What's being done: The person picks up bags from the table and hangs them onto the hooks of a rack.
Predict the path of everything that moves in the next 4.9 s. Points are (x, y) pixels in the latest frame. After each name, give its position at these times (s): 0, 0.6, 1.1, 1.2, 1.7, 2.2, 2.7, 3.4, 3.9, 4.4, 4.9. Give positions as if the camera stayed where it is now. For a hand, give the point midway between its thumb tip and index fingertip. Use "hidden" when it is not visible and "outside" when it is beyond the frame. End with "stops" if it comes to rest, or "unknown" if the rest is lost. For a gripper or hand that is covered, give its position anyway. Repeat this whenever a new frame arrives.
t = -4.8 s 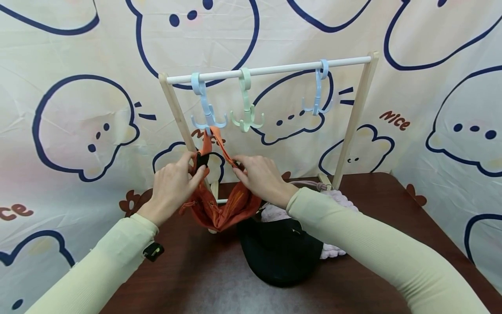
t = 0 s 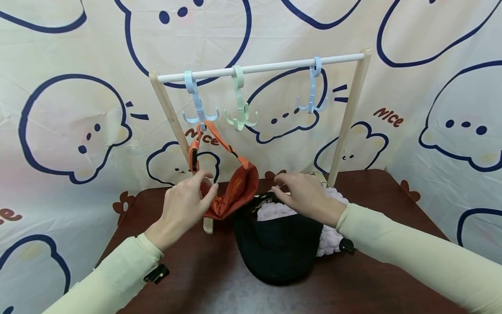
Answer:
left hand: (210, 182) (217, 190) (223, 196) (224, 197) (228, 202) (233, 206) (238, 212) (243, 219) (245, 217) (243, 211) (243, 210)
right hand: (268, 185) (275, 191) (282, 191) (284, 190) (289, 193) (295, 195) (299, 201) stops

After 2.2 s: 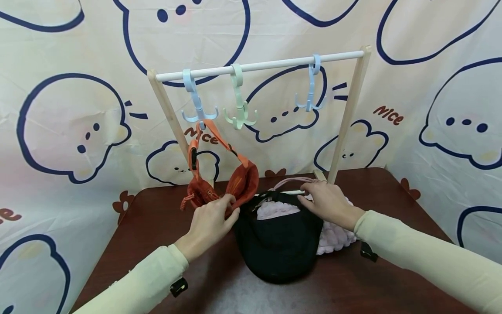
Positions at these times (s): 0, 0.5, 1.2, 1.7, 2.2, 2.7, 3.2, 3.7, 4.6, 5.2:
left hand: (233, 205) (238, 211) (243, 218) (245, 216) (243, 210) (243, 209) (241, 211) stops
right hand: (295, 193) (299, 200) (302, 203) (300, 204) (298, 204) (298, 202) (298, 204) (298, 204) (298, 207) (296, 203)

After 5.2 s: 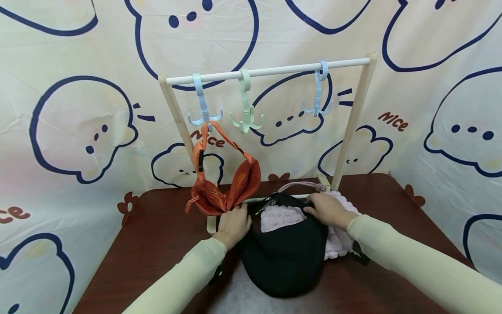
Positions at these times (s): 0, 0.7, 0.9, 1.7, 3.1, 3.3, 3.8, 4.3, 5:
black shoulder bag: (284, 260) (285, 270) (286, 273) (286, 278) (287, 281) (287, 281) (285, 281) stops
left hand: (243, 214) (244, 212) (244, 214) (243, 223) (242, 231) (241, 232) (236, 233) (233, 230) (233, 230)
right hand: (300, 207) (303, 210) (303, 211) (304, 216) (308, 224) (309, 225) (310, 227) (309, 228) (307, 224)

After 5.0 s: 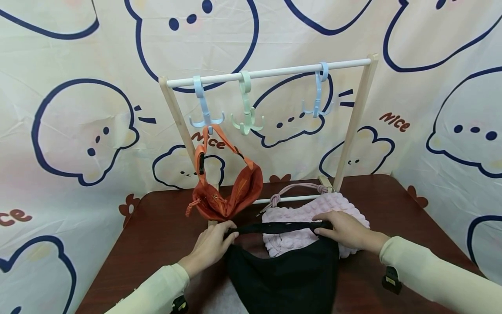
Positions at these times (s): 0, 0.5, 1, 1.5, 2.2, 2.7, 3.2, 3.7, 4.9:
left hand: (233, 231) (233, 233) (233, 235) (233, 234) (234, 232) (233, 231) (232, 229) (232, 225) (227, 219)

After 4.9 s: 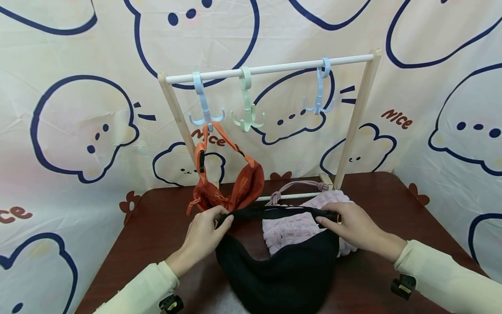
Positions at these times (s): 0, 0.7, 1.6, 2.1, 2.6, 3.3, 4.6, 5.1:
black shoulder bag: (280, 280) (277, 278) (273, 267) (271, 261) (269, 256) (267, 249) (264, 239) (263, 237)
left hand: (227, 217) (224, 213) (220, 205) (220, 201) (218, 198) (218, 192) (213, 179) (212, 174)
right hand: (312, 220) (313, 214) (310, 207) (308, 204) (308, 197) (306, 192) (302, 176) (301, 170)

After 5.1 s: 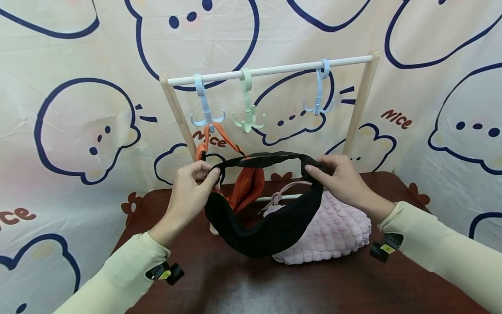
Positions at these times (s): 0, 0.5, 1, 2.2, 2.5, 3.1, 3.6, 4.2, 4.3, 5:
black shoulder bag: (264, 236) (263, 231) (260, 225) (257, 220) (256, 219) (254, 217) (252, 214) (249, 209) (249, 208) (250, 202)
left hand: (214, 174) (211, 167) (208, 161) (205, 145) (204, 142) (204, 138) (203, 132) (201, 125) stops
right hand: (302, 170) (300, 163) (298, 158) (294, 145) (293, 143) (291, 141) (288, 139) (283, 135) (282, 134) (282, 128)

